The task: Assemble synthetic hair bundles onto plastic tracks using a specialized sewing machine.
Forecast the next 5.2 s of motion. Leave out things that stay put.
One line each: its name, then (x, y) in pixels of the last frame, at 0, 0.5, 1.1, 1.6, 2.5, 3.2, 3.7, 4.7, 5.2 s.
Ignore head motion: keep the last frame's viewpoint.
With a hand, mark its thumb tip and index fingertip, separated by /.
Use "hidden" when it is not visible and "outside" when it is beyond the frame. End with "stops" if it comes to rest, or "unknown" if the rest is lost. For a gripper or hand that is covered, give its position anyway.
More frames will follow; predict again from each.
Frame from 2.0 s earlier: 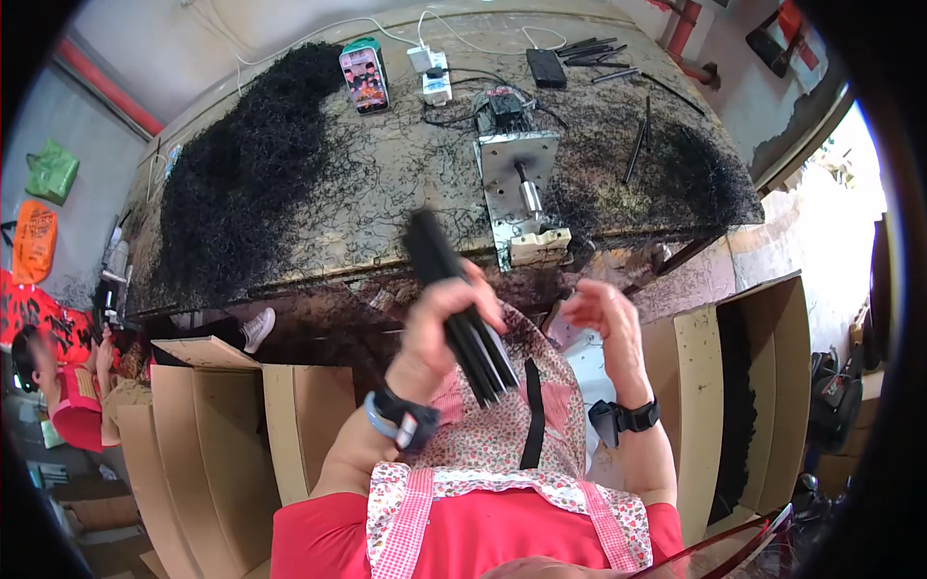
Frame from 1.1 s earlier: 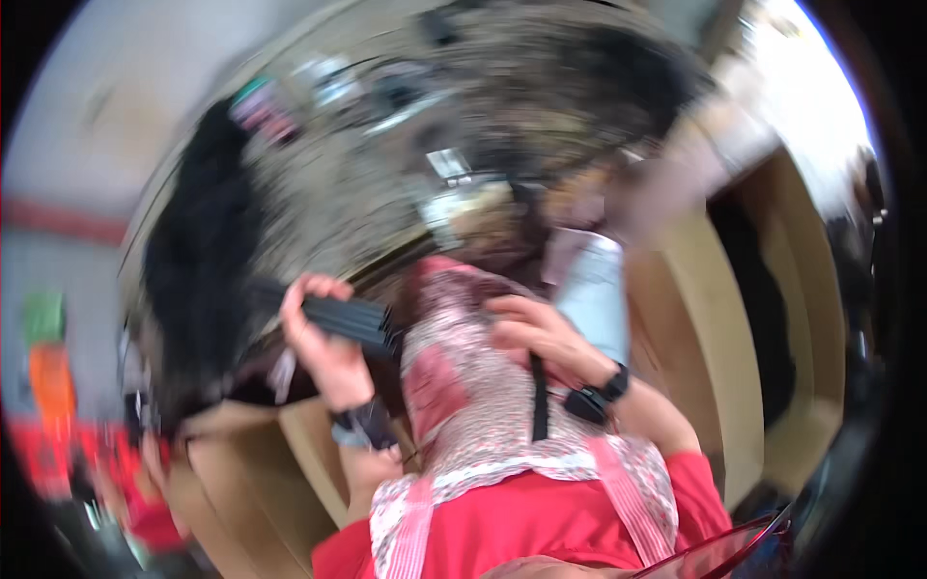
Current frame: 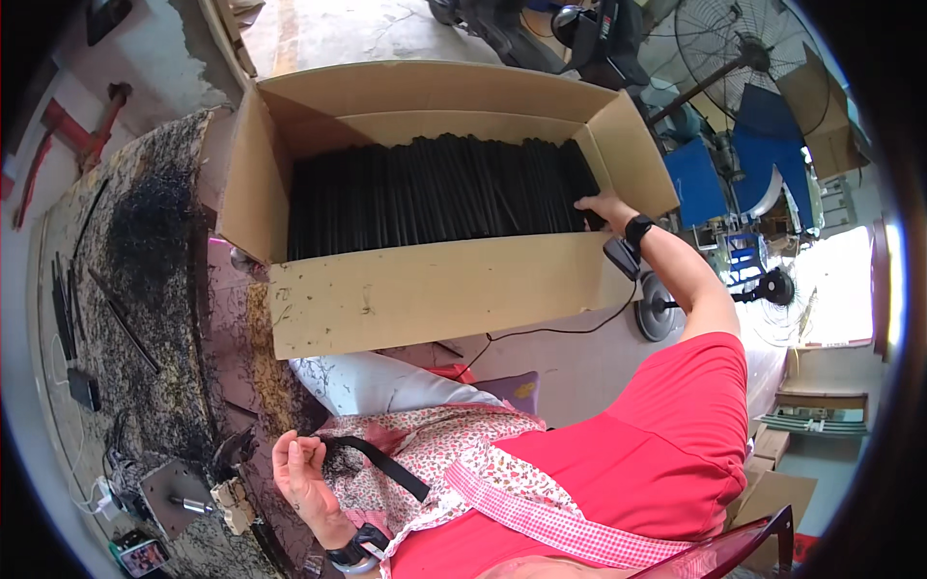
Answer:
bundle of black plastic tubes: hidden hidden hidden hidden outside outside (305, 537) (319, 540) (298, 538)
left hand: (290, 444)/(287, 432) (304, 522)/(303, 511) outside (500, 556)/(509, 547) outside outside/(335, 558) (286, 535)/(269, 514) (304, 527)/(297, 510) (281, 534)/(276, 520)
right hand: (575, 200)/(581, 202) (578, 192)/(581, 189) (284, 456)/(262, 464) (335, 454)/(318, 460) (362, 463)/(345, 460) outside (293, 523)/(276, 511) (268, 506)/(273, 510) (266, 501)/(271, 504)

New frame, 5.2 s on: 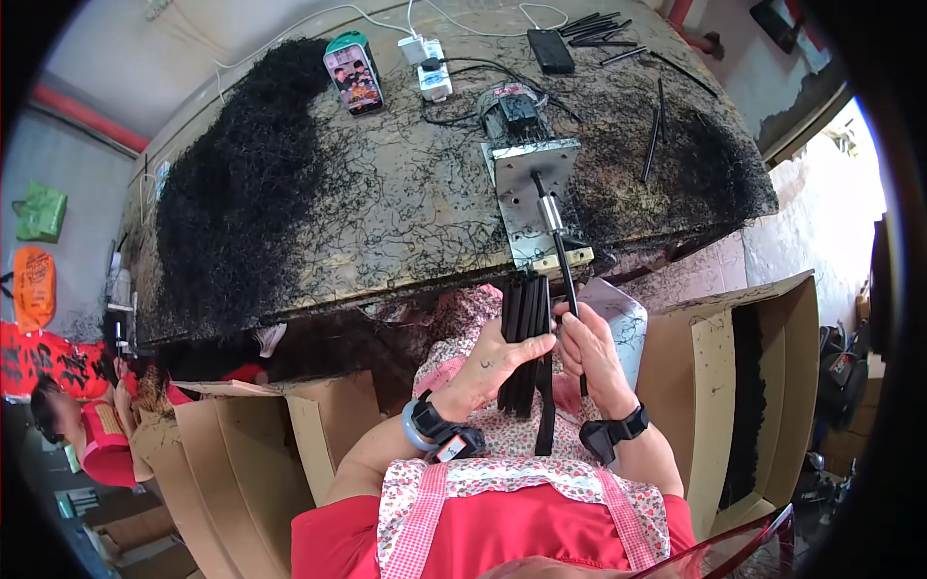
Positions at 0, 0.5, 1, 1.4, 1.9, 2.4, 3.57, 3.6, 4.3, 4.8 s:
bundle of black plastic tubes: (523, 345) (545, 320) (530, 359) (537, 326) (544, 341) (534, 346) (567, 322) (568, 321) (568, 315) (572, 313)
left hand: (553, 337)/(551, 324) (570, 313)/(567, 308) (551, 347)/(551, 334) (556, 318)/(553, 303) (558, 338)/(559, 324) (550, 347)/(555, 337) (571, 300)/(571, 293) (572, 297)/(572, 290) (569, 291)/(565, 301) (573, 283)/(572, 288)
right hand: (572, 314)/(557, 314) (564, 360)/(572, 331) (571, 341)/(571, 319) (569, 332)/(566, 315) (568, 335)/(573, 315) (572, 339)/(574, 318) (562, 362)/(569, 333) (564, 358)/(571, 329) (572, 356)/(574, 336) (576, 353)/(573, 334)

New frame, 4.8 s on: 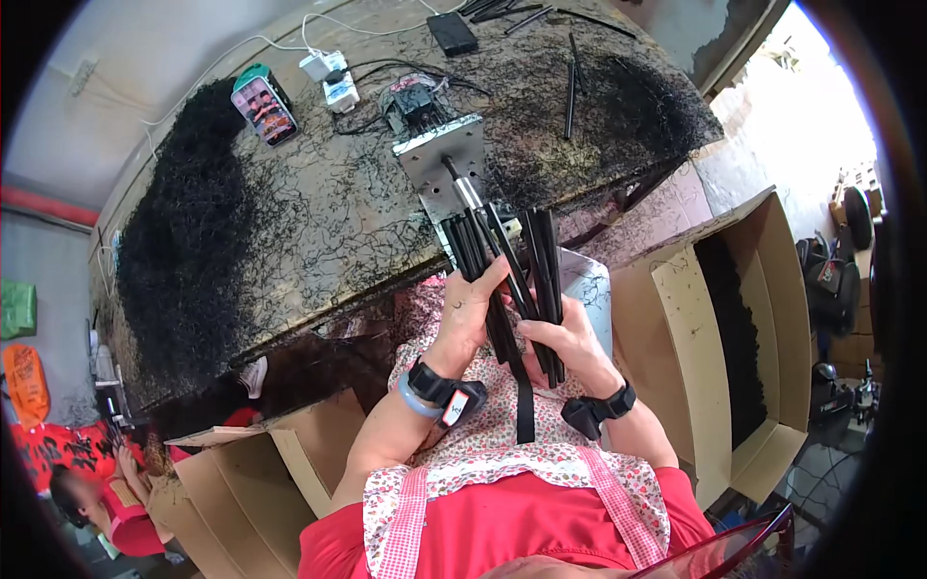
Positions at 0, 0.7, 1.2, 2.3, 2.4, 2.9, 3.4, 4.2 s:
bundle of black plastic tubes: (514, 289) (526, 297) (535, 302) (558, 307) (558, 307) (531, 319) (549, 301) (537, 307)
left hand: (507, 259)/(509, 264) (509, 265)/(512, 273) (510, 270)/(513, 278) (515, 270)/(524, 284) (516, 269)/(523, 283) (514, 270)/(526, 283) (505, 260)/(516, 279) (507, 255)/(523, 272)
right hand: (526, 329)/(521, 310) (532, 338)/(529, 324) (532, 344)/(529, 323) (534, 359)/(528, 338) (537, 352)/(531, 332) (526, 357)/(529, 333) (530, 354)/(527, 328) (526, 361)/(531, 322)

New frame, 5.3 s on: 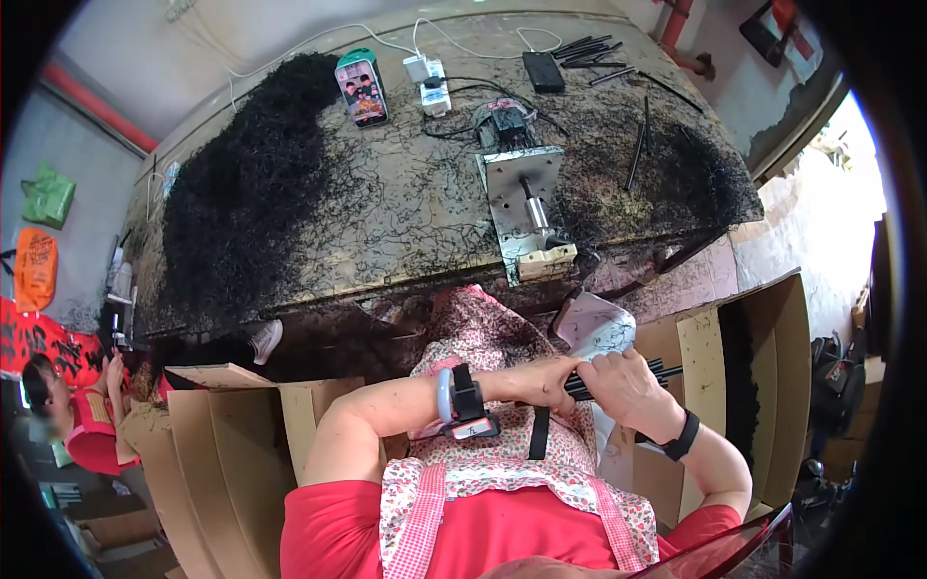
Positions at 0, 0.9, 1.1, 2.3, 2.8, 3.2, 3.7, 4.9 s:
bundle of black plastic tubes: (616, 381) (523, 317) (507, 342) (533, 321) (517, 344) (520, 310) (524, 313) (543, 310)
left hand: (577, 410)/(586, 376) (543, 303)/(537, 281) (537, 325)/(531, 306) (554, 308)/(549, 295) (536, 342)/(535, 331) (544, 308)/(542, 304) (546, 306)/(541, 299) (556, 306)/(556, 295)
right hand: (604, 397)/(589, 367) (546, 341)/(546, 325) (565, 335)/(553, 329) (554, 354)/(554, 334) (556, 358)/(549, 340) (551, 349)/(548, 332) (553, 346)/(553, 332) (558, 367)/(552, 355)

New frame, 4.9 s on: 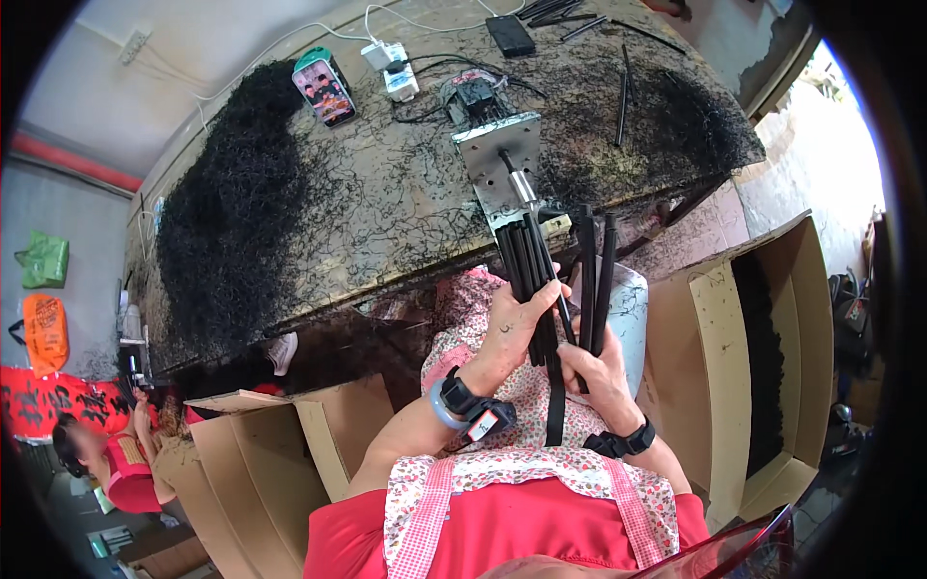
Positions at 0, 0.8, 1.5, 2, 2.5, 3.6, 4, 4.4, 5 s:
bundle of black plastic tubes: (543, 289) (567, 300) (567, 286) (593, 298) (586, 285) (603, 291) (606, 303) (613, 304) (568, 307)
left hand: (556, 284)/(555, 271) (563, 286)/(565, 282) (563, 274)/(567, 285) (564, 284)/(571, 298) (554, 261)/(560, 281) (562, 267)/(571, 279) (552, 259)/(566, 270) (567, 282)/(572, 295) (549, 256)/(560, 279)
right hand: (566, 348)/(559, 335) (569, 348)/(566, 330) (575, 333)/(570, 328) (573, 352)/(573, 327) (564, 334)/(559, 316) (579, 350)/(575, 331) (573, 359)/(577, 330) (581, 368)/(584, 323) (558, 371)/(569, 326)

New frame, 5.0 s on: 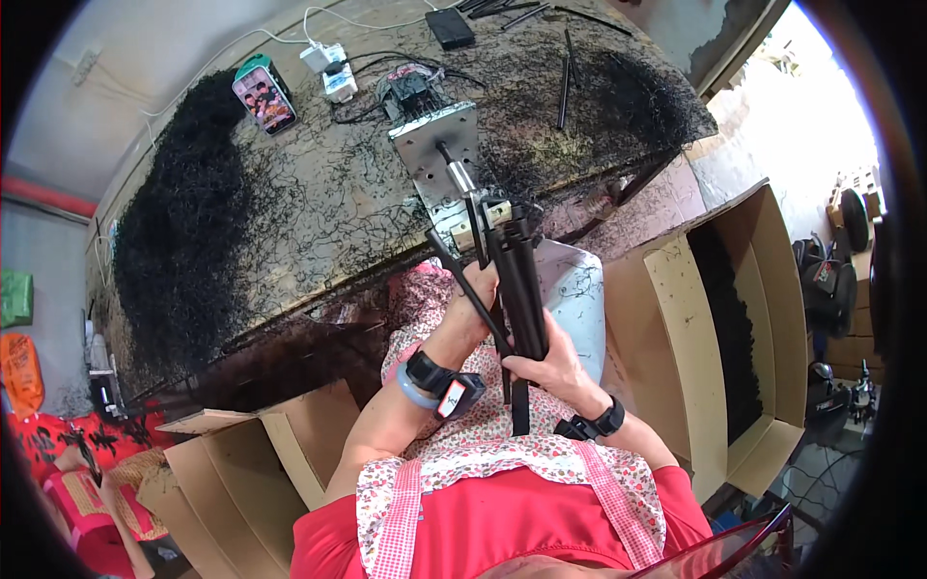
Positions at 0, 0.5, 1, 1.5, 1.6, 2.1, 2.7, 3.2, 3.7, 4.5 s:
bundle of black plastic tubes: (519, 294) (555, 286) (521, 283) (542, 272) (541, 271) (546, 342) (498, 345) (485, 344) (479, 342) (518, 310)
left hand: (495, 245)/(509, 267) (507, 258)/(515, 273) (502, 238)/(521, 256) (502, 246)/(518, 260) (501, 241)/(515, 253) (582, 343)/(581, 321) (515, 323)/(516, 302) (497, 316)/(496, 297) (491, 320)/(490, 299) (565, 316)/(558, 298)
right hand: (515, 359)/(521, 314) (529, 344)/(526, 301) (517, 345)/(520, 297) (534, 337)/(535, 293) (536, 333)/(538, 291) (620, 282)/(599, 269) (765, 511)/(720, 518) (796, 503)/(765, 515) (783, 493)/(742, 498) (504, 382)/(503, 310)

